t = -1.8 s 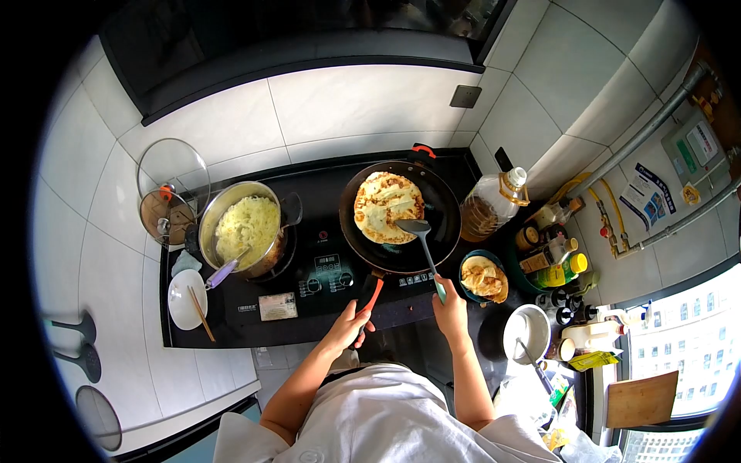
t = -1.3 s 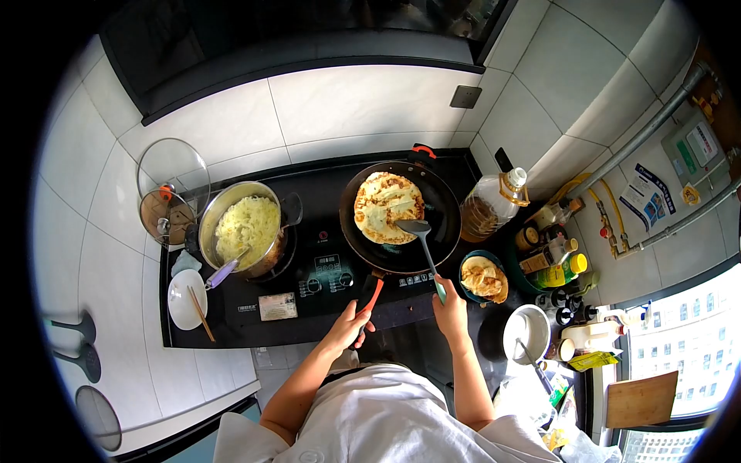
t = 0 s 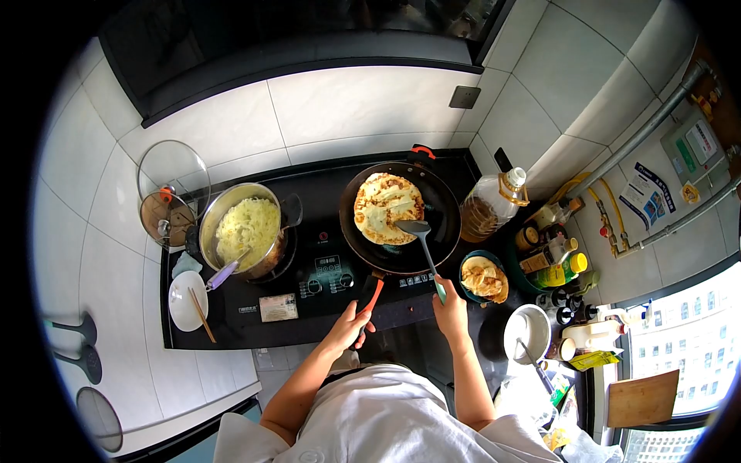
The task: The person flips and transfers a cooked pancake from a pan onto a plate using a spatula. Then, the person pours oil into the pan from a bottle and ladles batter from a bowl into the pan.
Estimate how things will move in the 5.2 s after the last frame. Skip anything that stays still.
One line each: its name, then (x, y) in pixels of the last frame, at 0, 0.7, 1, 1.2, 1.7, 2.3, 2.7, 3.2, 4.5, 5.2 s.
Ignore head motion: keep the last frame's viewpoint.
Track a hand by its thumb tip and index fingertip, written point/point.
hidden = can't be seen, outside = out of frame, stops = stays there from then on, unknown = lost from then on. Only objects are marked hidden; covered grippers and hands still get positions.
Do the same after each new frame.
gray spatula with teal handle: (425, 247) (425, 247) (425, 247) (425, 247) (425, 247) (446, 247) (440, 249) (430, 241) (435, 198) (455, 223)
right hand: (437, 296)/(439, 277) (437, 297)/(439, 280) (438, 298)/(439, 280) (438, 297)/(439, 278) (439, 296)/(441, 276) (479, 261)/(479, 258) (474, 253)/(474, 256) (465, 256)/(462, 256) (458, 223)/(453, 208) (487, 234)/(488, 229)

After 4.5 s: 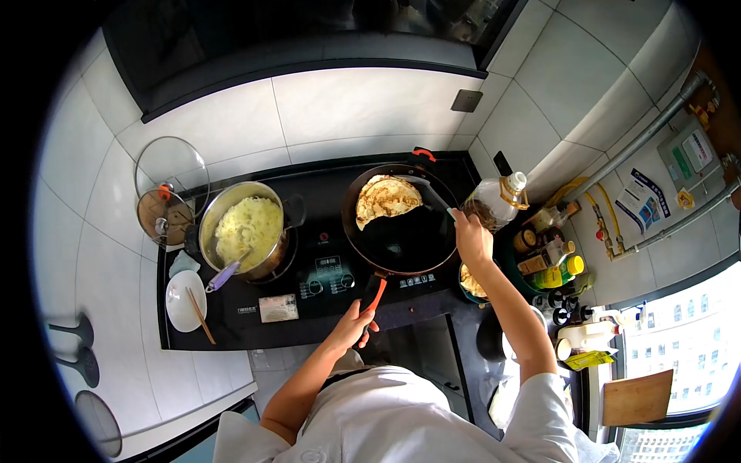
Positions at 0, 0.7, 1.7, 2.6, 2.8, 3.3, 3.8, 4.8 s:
gray spatula with teal handle: (439, 200) (458, 226) (439, 242) (392, 212) (405, 202) (406, 216) (436, 237) (420, 249)
browned pancake: (386, 198) (385, 215) (385, 215) (358, 195) (359, 196) (364, 205) (371, 205) (385, 214)
left hand: (373, 309)/(372, 310) (373, 309)/(373, 308) (373, 309)/(373, 308) (370, 308)/(370, 308) (367, 308)/(364, 302) (368, 309)/(358, 298) (369, 309)/(362, 298) (368, 309)/(368, 305)
right hand: (461, 225)/(456, 211) (489, 236)/(491, 232) (475, 245)/(467, 242) (430, 220)/(428, 216) (445, 214)/(440, 212) (436, 225)/(435, 223) (472, 239)/(467, 238) (454, 273)/(448, 277)

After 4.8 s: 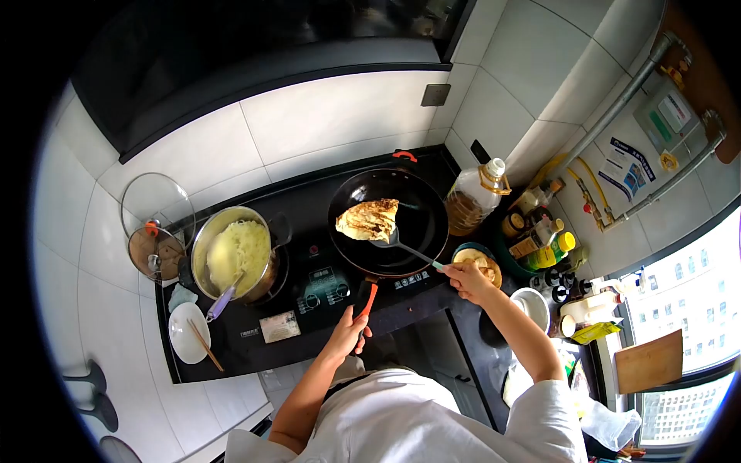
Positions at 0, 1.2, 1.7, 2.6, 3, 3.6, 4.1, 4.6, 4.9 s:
black frying pan with red handle: (389, 222) (401, 226) (400, 225) (397, 223) (405, 225) stops
gray spatula with teal handle: (408, 249) (496, 305) (512, 298) (478, 266) (490, 292) (500, 295) stops
browned pancake: (368, 220) (481, 268) (476, 269) stops
large clear cooking oil bottle: (475, 198) (475, 198) (475, 198) (475, 198) (475, 198) (475, 198) (475, 198) (521, 171) (498, 230)
left hand: (365, 316)/(365, 311) (367, 316)/(366, 314) (367, 316)/(366, 312) (365, 313)/(363, 311) (368, 314)/(364, 318) (352, 311)/(349, 303) (356, 325)/(343, 311) (427, 309)/(414, 284) (418, 275)/(439, 280)
right hand: (445, 267)/(440, 272) (509, 327)/(505, 328) (532, 328)/(528, 322) (496, 313)/(495, 303) (486, 342)/(491, 326) (503, 275)/(515, 260) (498, 168)/(501, 167) (579, 117)/(578, 119) (565, 148)/(562, 153)

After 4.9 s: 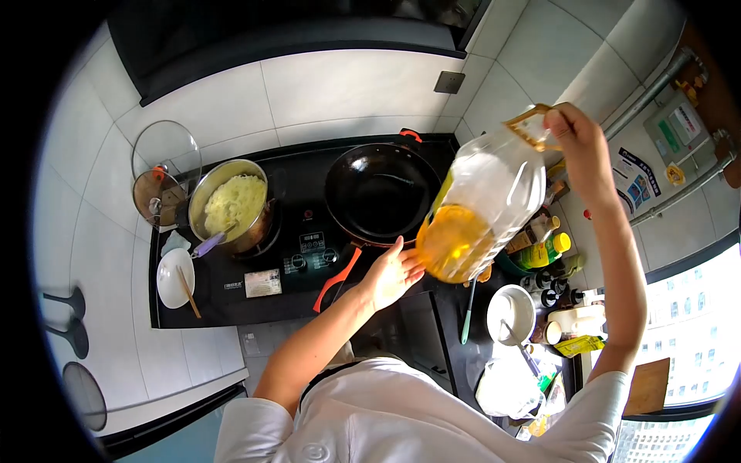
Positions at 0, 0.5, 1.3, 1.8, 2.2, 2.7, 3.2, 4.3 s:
large clear cooking oil bottle: (484, 203) (330, 217) (279, 256) (269, 249) (273, 242) (274, 238) (268, 230) (269, 221)
left hand: (399, 238)/(421, 251) (227, 274)/(265, 274) (199, 281)/(219, 285) (182, 272)/(202, 275) (178, 260)/(197, 263) (180, 250)/(199, 255) (174, 240)/(192, 243) (173, 223)/(186, 225)
right hand: (549, 114)/(550, 123) (400, 160)/(401, 140) (331, 241)/(344, 218) (328, 231)/(343, 207) (329, 223)/(346, 200) (334, 220)/(349, 198) (335, 215)/(350, 194) (336, 210)/(351, 196)

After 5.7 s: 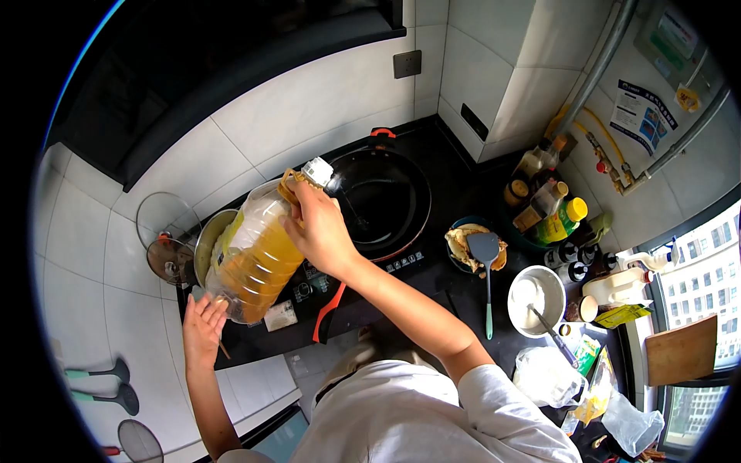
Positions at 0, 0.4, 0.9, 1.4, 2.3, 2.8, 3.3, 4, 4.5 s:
black frying pan with red handle: (370, 204) (370, 204) (370, 204) (370, 204) (370, 204) (362, 209) (363, 205) (353, 198) (358, 223)
large clear cooking oil bottle: (261, 249) (277, 241) (289, 229) (417, 135) (467, 178) stops
left hand: (188, 296)/(210, 294) (205, 294)/(231, 292) (216, 283)/(244, 280) (316, 209)/(347, 213) (290, 284)/(303, 278) (331, 309)/(340, 310) (340, 288)/(340, 287) (340, 314)/(337, 308) (330, 333)/(328, 330)
right hand: (287, 219)/(294, 193) (293, 202)/(294, 172) (295, 158)/(309, 141) (429, 9)/(444, 17) (476, 165)/(478, 152) (556, 299)/(563, 288) (525, 332)/(528, 325) (511, 322)/(512, 313) (511, 322)/(512, 313)

